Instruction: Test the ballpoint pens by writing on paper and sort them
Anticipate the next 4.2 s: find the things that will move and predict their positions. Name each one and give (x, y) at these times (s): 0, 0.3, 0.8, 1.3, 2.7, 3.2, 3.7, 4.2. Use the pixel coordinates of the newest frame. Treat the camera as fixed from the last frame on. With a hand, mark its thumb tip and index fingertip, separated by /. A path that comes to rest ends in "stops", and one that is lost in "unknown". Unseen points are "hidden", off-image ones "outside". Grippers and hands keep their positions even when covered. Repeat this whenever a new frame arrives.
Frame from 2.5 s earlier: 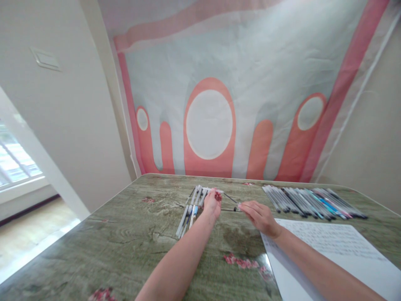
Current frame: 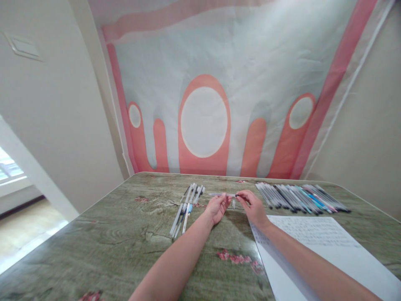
right hand: (240, 198)/(238, 195) (241, 198)/(238, 195) (242, 197)/(238, 196) (242, 197)/(240, 200) (242, 197)/(241, 201) (243, 196)/(241, 200) (243, 197)/(242, 203) (244, 196)/(244, 204)

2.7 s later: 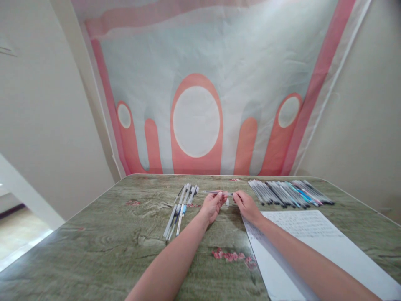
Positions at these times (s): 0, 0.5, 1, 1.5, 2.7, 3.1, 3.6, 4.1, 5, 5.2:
clear ballpoint pen barrel: (219, 192) (219, 192) (219, 193) (220, 192) (263, 181) (289, 225) (285, 228) stops
left hand: (222, 194)/(221, 193) (223, 193)/(222, 193) (224, 194)/(224, 193) (225, 194)/(224, 193) (271, 265)/(262, 224) (272, 262)/(263, 224) stops
right hand: (235, 196)/(234, 200) (236, 195)/(235, 198) (236, 195)/(235, 202) (237, 195)/(237, 202) (257, 177)/(256, 179) (272, 222)/(272, 226) (271, 228)/(274, 233) stops

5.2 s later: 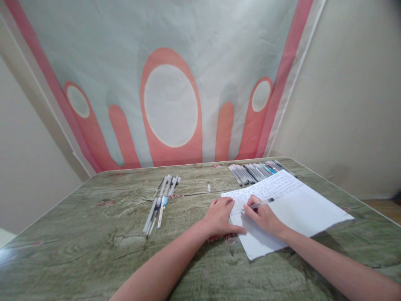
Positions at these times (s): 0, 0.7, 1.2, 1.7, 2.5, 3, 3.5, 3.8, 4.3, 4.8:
clear ballpoint pen barrel: (258, 206) (242, 174) (228, 178) (229, 178) (217, 197) stops
left hand: (247, 236)/(239, 205) (247, 238)/(239, 207) (213, 192)/(214, 191) (204, 192)/(203, 193) (200, 181)/(201, 185) stops
right hand: (246, 207)/(249, 210) (236, 173)/(237, 174) (223, 176)/(222, 178) (223, 177)/(222, 179) (212, 195)/(205, 190) stops

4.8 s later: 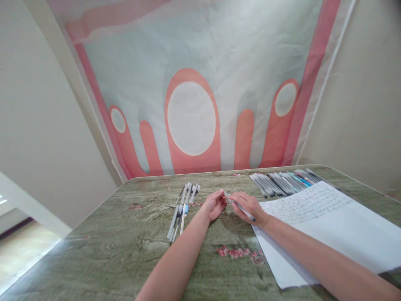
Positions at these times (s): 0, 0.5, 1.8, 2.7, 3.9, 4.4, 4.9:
clear ballpoint pen barrel: (241, 207) (240, 208) (240, 196) (236, 207) (231, 202) (225, 197) (251, 185)
left hand: (222, 191)/(223, 193) (223, 192)/(223, 194) (229, 202)/(229, 196) (221, 192)/(218, 188) (222, 191)/(217, 185) (221, 189)/(214, 183) (204, 194)/(206, 187)
right hand: (235, 205)/(228, 199) (235, 205)/(228, 200) (238, 199)/(233, 191) (235, 208)/(228, 204) (232, 204)/(224, 199) (232, 204)/(230, 200) (255, 189)/(255, 190)

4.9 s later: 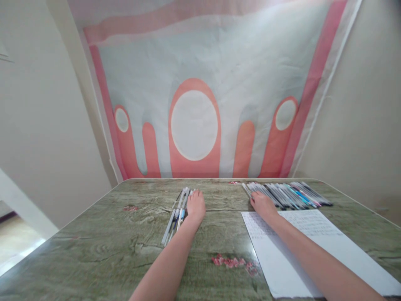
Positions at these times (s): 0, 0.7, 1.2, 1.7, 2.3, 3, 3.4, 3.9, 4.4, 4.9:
frosted ballpoint pen barrel: hidden hidden hidden (225, 205) (227, 209) (225, 208) (225, 190) (233, 193) (206, 187) (203, 195)
thin ink refill: hidden hidden hidden hidden hidden (223, 203) (223, 203) (231, 189) (227, 200) (225, 202)
left hand: (202, 200)/(205, 193) (198, 201)/(197, 196) unknown
right hand: (253, 198)/(253, 200) (254, 197)/(254, 198) (251, 198)/(251, 198) (245, 202)/(243, 202) (237, 212)/(230, 211) (239, 208)/(233, 207) (235, 210)/(230, 203) (236, 214)/(230, 211) (238, 215)/(233, 212) (238, 216)/(233, 213)

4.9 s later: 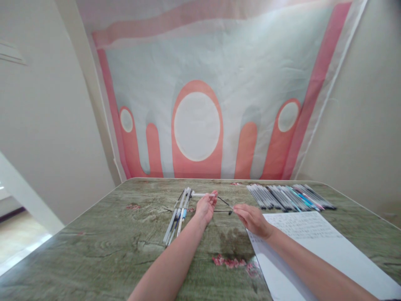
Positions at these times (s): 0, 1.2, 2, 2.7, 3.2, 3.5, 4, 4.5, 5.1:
frosted ballpoint pen barrel: (204, 195) (216, 197) (216, 198) (218, 200) stops
small black pen end plug: (230, 213) (230, 213) (232, 207) (234, 202) (235, 203) (235, 204) hidden hidden hidden
left hand: (210, 194)/(212, 194) (220, 198)/(221, 198) (219, 198)/(221, 199) (225, 201)/(226, 202) (226, 202)/(226, 203) stops
right hand: (239, 217)/(234, 213) (239, 209)/(233, 203) (231, 215)/(227, 212) (237, 207)/(233, 203) (237, 207)/(233, 204) (237, 207)/(236, 207) stops

